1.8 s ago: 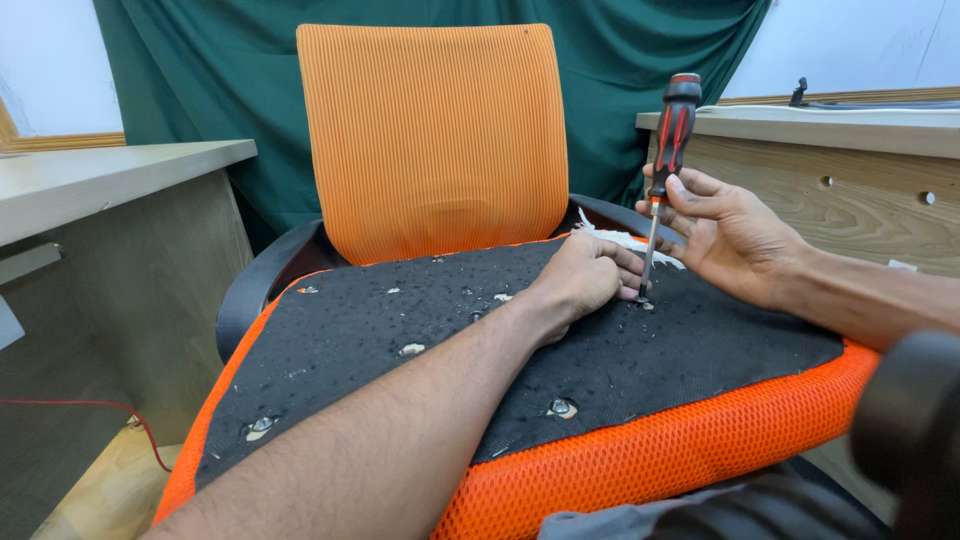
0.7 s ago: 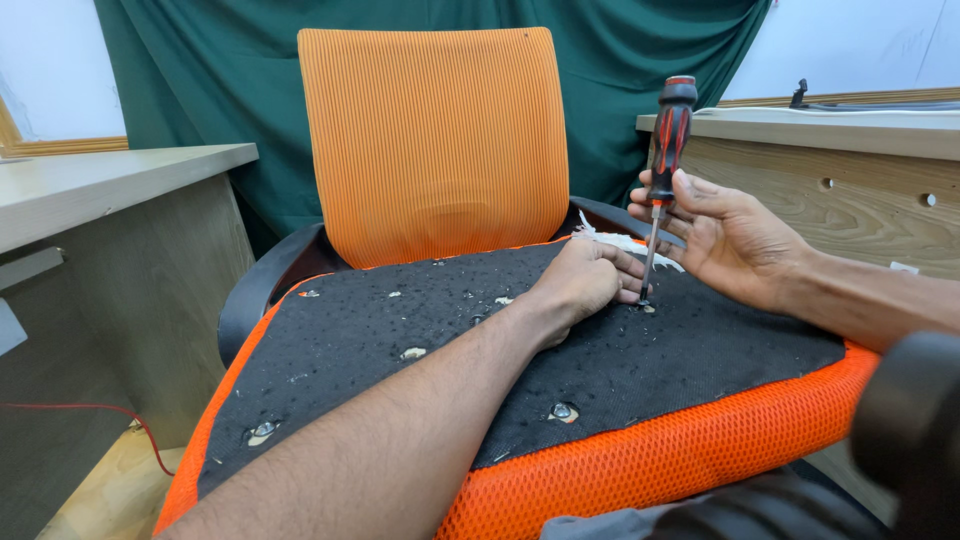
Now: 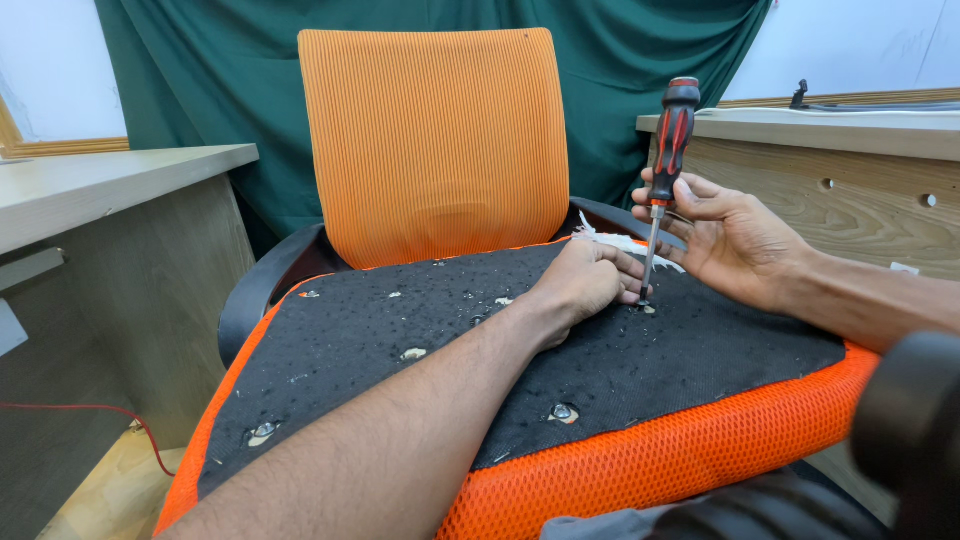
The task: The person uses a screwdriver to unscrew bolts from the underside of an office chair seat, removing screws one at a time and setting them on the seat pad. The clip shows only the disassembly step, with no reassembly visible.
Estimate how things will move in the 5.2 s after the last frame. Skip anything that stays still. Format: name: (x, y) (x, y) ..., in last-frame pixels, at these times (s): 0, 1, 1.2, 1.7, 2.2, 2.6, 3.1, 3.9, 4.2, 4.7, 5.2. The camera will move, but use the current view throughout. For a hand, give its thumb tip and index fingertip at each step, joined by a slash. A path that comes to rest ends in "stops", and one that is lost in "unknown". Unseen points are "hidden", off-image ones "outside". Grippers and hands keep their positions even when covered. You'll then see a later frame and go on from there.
left hand: (621, 279)/(649, 278) (616, 280)/(647, 275) (622, 285)/(646, 278) (626, 292)/(643, 276) (626, 291)/(645, 280) (626, 292)/(645, 281) (627, 289)/(654, 273) (637, 294)/(652, 286) (638, 290)/(652, 286) (642, 288)/(653, 287) (648, 290)/(652, 288)

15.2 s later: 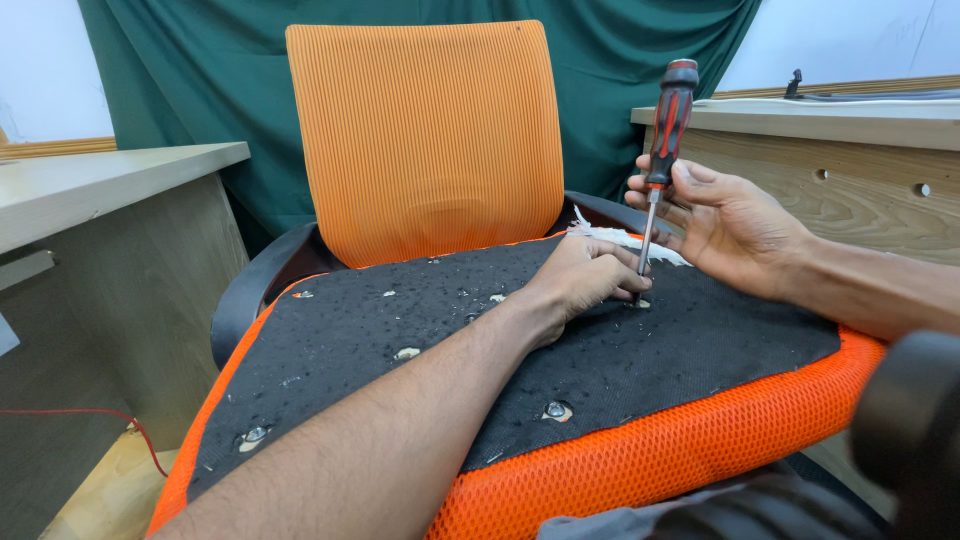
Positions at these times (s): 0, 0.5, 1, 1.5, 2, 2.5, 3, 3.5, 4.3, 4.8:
left hand: (644, 283)/(647, 284) (644, 283)/(648, 280) (638, 280)/(652, 266) (642, 275)/(659, 247) (641, 274)/(654, 256) stops

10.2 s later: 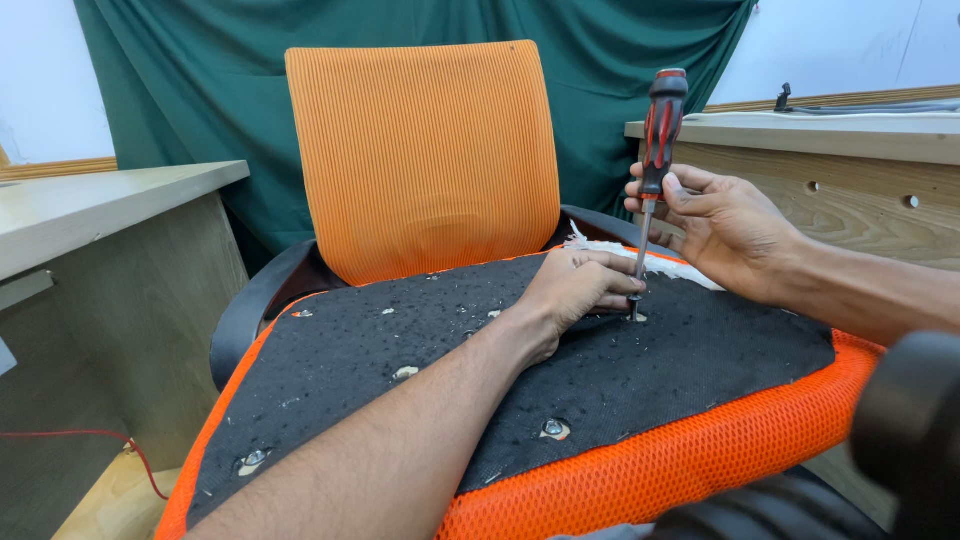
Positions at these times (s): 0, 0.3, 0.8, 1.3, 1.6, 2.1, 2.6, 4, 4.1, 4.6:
red and black screwdriver: (653, 171) (655, 170) (653, 171) (654, 170) (656, 169) (654, 169) (662, 169) (662, 165) (664, 166) (677, 163)
left hand: (636, 285)/(644, 273) (637, 283)/(646, 274) (637, 283)/(645, 275) (638, 282)/(647, 275) (634, 279)/(646, 273) (648, 258)/(654, 268) (652, 268)/(636, 270) (665, 264)/(645, 269) (665, 266)/(644, 271) (663, 253)/(653, 249)

